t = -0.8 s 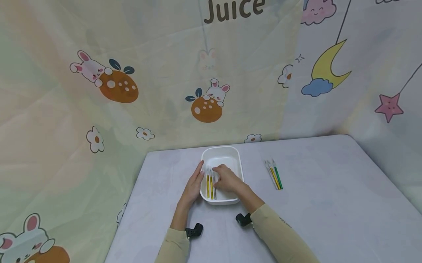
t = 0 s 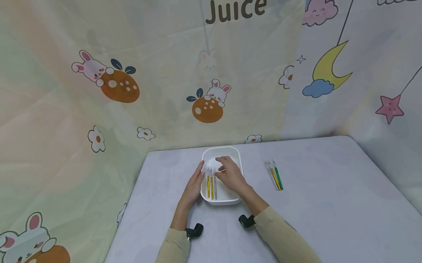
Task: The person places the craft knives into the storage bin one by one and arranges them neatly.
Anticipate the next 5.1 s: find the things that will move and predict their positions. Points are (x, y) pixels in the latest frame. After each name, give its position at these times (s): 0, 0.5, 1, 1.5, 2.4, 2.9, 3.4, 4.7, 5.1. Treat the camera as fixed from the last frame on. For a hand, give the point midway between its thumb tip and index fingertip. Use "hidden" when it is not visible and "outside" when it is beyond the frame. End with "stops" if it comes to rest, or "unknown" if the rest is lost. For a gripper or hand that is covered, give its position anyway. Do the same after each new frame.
silver craft knife: (272, 176) (272, 176) (272, 176) (272, 176) hidden hidden hidden hidden (262, 177)
right hand: (216, 166) (221, 161) (230, 158) (241, 156) (252, 156) (258, 156) (264, 158) (261, 172) (260, 172)

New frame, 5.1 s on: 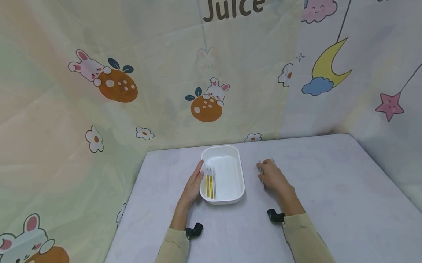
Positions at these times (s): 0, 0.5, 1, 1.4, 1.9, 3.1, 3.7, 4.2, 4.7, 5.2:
silver craft knife: (262, 176) (262, 177) (262, 178) (260, 176) (259, 174) (258, 174) (253, 170) (245, 170) (237, 170) (230, 172)
right hand: (260, 171) (259, 171) (259, 171) (259, 166) (258, 164) (255, 161) (251, 157) (244, 158) (235, 160) (228, 162)

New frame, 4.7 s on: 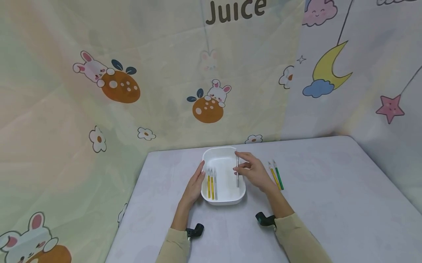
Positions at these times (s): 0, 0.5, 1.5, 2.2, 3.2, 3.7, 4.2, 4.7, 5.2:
silver craft knife: (237, 171) (231, 172) (220, 176) (220, 178) (219, 182) stops
right hand: (236, 161) (229, 162) (218, 167) (218, 170) (216, 175) (217, 175) (217, 178) stops

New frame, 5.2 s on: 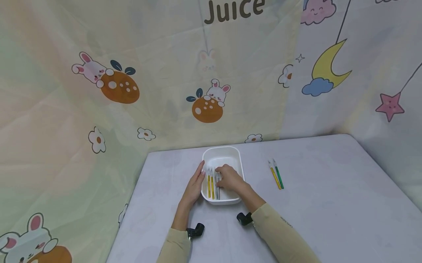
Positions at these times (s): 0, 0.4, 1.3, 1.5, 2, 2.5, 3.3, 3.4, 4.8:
right hand: (216, 179) (216, 179) (220, 163) (224, 161) (237, 160) (243, 157) (254, 157) (255, 157) (266, 158)

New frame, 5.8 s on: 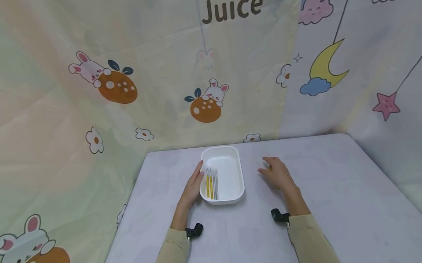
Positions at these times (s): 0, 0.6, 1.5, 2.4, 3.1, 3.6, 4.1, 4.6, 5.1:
gold craft knife: (272, 175) (269, 175) (265, 175) (260, 174) (256, 168) (251, 167) (244, 168) (238, 171) (234, 172)
right hand: (263, 164) (258, 170) (259, 168) (259, 164) (257, 159) (251, 158) (245, 160) (237, 163) (233, 164)

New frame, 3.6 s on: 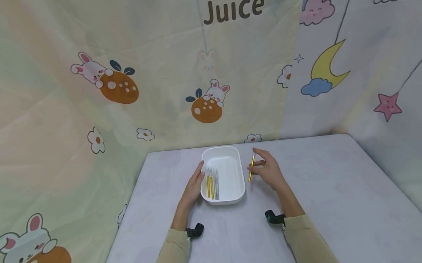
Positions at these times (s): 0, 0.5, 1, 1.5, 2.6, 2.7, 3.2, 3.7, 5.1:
gold craft knife: (252, 167) (245, 168) (239, 171) (235, 172) (222, 174) (221, 174) (219, 175) (218, 177) (220, 182)
right hand: (252, 159) (245, 160) (238, 163) (234, 165) (221, 165) (220, 166) (217, 167) (217, 168) (217, 176)

